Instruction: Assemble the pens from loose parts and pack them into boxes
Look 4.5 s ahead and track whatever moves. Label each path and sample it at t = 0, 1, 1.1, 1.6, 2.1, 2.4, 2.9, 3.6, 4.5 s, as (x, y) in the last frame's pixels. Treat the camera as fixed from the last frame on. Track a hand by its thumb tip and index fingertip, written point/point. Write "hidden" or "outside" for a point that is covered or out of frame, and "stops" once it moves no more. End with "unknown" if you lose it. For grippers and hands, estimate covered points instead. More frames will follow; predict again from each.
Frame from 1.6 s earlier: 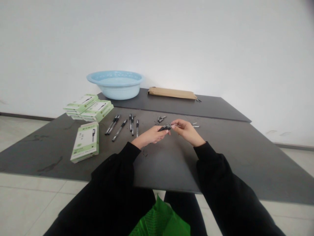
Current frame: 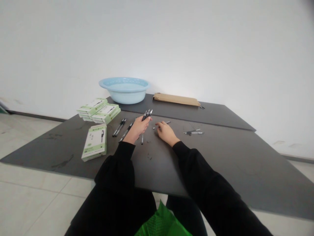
bunch of black pens: (146, 116) (163, 126) (166, 131) (168, 132) (168, 132) (168, 133) (168, 134) stops
left hand: (152, 118)/(152, 121) (165, 130)/(165, 133) (169, 133)/(169, 136) (172, 135)/(170, 138) (172, 135)/(170, 139) (172, 136)/(169, 139) (173, 137)/(171, 140) (173, 139)/(170, 142) (173, 140)/(168, 143)
right hand: (159, 129)/(156, 124) (180, 134)/(176, 134) (180, 128)/(177, 128) (180, 124)/(180, 126) (178, 126)/(178, 128) (176, 126)/(177, 129) (174, 129)/(176, 133) (174, 132)/(175, 135) (174, 134)/(173, 134)

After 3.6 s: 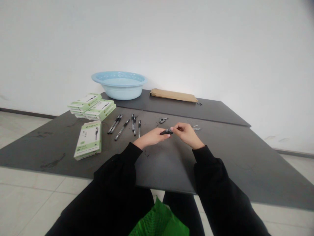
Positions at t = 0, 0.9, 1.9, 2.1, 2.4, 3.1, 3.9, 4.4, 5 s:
bunch of black pens: (166, 132) (165, 133) (161, 130) (156, 125) (154, 122) (160, 123) (163, 127) (162, 125) (162, 125)
clear pen cap with black clip: (162, 122) (162, 122) (162, 122) (162, 122) (162, 122) (180, 119) (175, 123) (172, 122) (168, 123)
left hand: (171, 135)/(167, 139) (170, 137)/(165, 140) (164, 134)/(161, 137) (160, 129)/(160, 131) (157, 125)/(156, 129) (162, 126)/(163, 129) (166, 130)/(165, 132) (164, 128)/(164, 131) (165, 128)/(161, 131)
right hand: (171, 128)/(172, 132) (171, 130)/(170, 131) (171, 125)/(169, 126) (171, 122)/(167, 119) (164, 124)/(162, 123) (179, 118)/(178, 116) (176, 122)/(176, 120) (174, 120)/(172, 119) (170, 122)/(166, 122)

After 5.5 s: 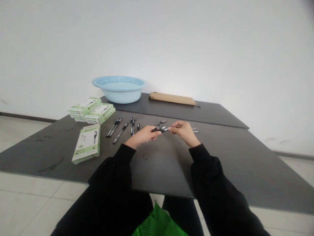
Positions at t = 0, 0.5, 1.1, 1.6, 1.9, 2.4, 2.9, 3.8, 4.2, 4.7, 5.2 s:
bunch of black pens: (158, 130) (156, 131) (151, 127) (155, 131) (159, 130) (159, 131) (159, 135) (154, 132) (158, 136) stops
clear pen cap with black clip: (164, 122) (164, 122) (163, 122) (175, 122) (171, 125) (166, 129) (166, 134) hidden hidden hidden hidden
clear pen cap with black clip: (159, 123) (159, 123) (159, 123) (159, 123) (159, 123) (159, 123) (159, 123) (165, 124) (172, 127) (164, 131) (170, 126)
left hand: (162, 134)/(159, 136) (161, 135)/(155, 137) (153, 131)/(149, 134) (157, 133)/(154, 137) (160, 132)/(156, 137) (162, 134)/(156, 140) (161, 138)/(156, 143) (155, 135)/(150, 140) (160, 139)/(154, 144) stops
right hand: (168, 129)/(171, 128) (165, 132)/(168, 131) (165, 123)/(162, 121) (177, 126)/(173, 121) (172, 124)/(173, 122) (167, 127)/(167, 126) (165, 134)/(165, 132) (165, 124)/(164, 124) (173, 126)/(172, 123) (167, 129)/(165, 128) (172, 124)/(171, 123)

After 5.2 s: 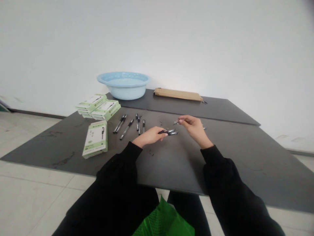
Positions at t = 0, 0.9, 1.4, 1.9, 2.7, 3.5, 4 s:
bunch of black pens: (166, 132) (163, 128) (163, 130) (163, 128) (174, 127) (173, 127) (170, 130)
clear pen cap with black clip: (177, 123) (178, 122) (177, 124) (174, 123) (189, 117) (184, 122) hidden
left hand: (167, 135)/(162, 140) (164, 131)/(159, 136) (164, 133)/(158, 137) (165, 130)/(160, 135) (174, 128)/(173, 131) stops
right hand: (179, 120)/(178, 119) (180, 123)/(178, 120) (178, 125)/(175, 126) (176, 124)/(173, 124) (185, 116)/(182, 117) (178, 122)/(176, 124) (173, 125)/(175, 131)

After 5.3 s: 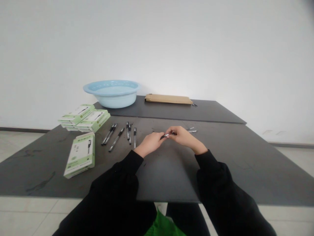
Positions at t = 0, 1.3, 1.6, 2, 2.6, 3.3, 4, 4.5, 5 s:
bunch of black pens: (164, 136) (165, 132) (165, 132) (166, 131) (163, 132) (163, 133) (149, 124) (145, 127) (144, 133)
thin pen refill: (190, 128) (190, 128) (190, 128) (190, 128) (190, 128) (190, 128) (190, 128) (184, 131) (187, 127)
clear pen cap with black clip: (173, 133) (171, 128) (169, 129) (171, 128) (167, 130) (165, 131) hidden hidden hidden
left hand: (166, 138)/(166, 137) (164, 135)/(163, 136) (164, 135)/(163, 135) (164, 135)/(163, 135) (165, 134)/(164, 134) (165, 135)/(165, 133) (147, 130)/(148, 128) (150, 130)/(142, 126) (167, 132)/(167, 126)
right hand: (168, 136)/(166, 136) (172, 124)/(169, 123) (169, 127)/(168, 125) (170, 125)/(171, 125) (166, 128)/(170, 128) (164, 129)/(167, 129) (188, 118)/(187, 117) (188, 131)/(185, 129) (187, 132)/(186, 134)

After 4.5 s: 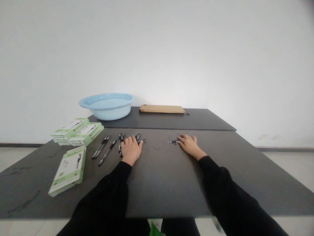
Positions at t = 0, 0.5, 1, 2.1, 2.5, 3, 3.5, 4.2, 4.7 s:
clear pen barrel with black grip: (176, 142) (177, 139) (163, 143) (163, 147) (163, 147) (162, 149) (159, 144) (145, 142) (138, 145)
thin pen refill: (174, 141) (175, 137) (154, 142) (146, 137) (146, 137) (147, 137) (158, 139) (144, 137) (137, 141)
left hand: (141, 142)/(134, 137) (157, 143)/(158, 136) (155, 137)/(157, 141) (145, 132)/(146, 134) (146, 132)/(147, 134) (146, 132)/(147, 134) (164, 145)/(167, 145) (148, 144)/(149, 152) (142, 142)/(142, 152)
right hand: (179, 141)/(178, 139) (179, 142)/(178, 144) (165, 146)/(164, 150) (167, 149)/(165, 151) (167, 149)/(164, 151) (167, 150)/(164, 152) (161, 148)/(160, 152) (190, 114)/(187, 113) (186, 114)/(187, 116)

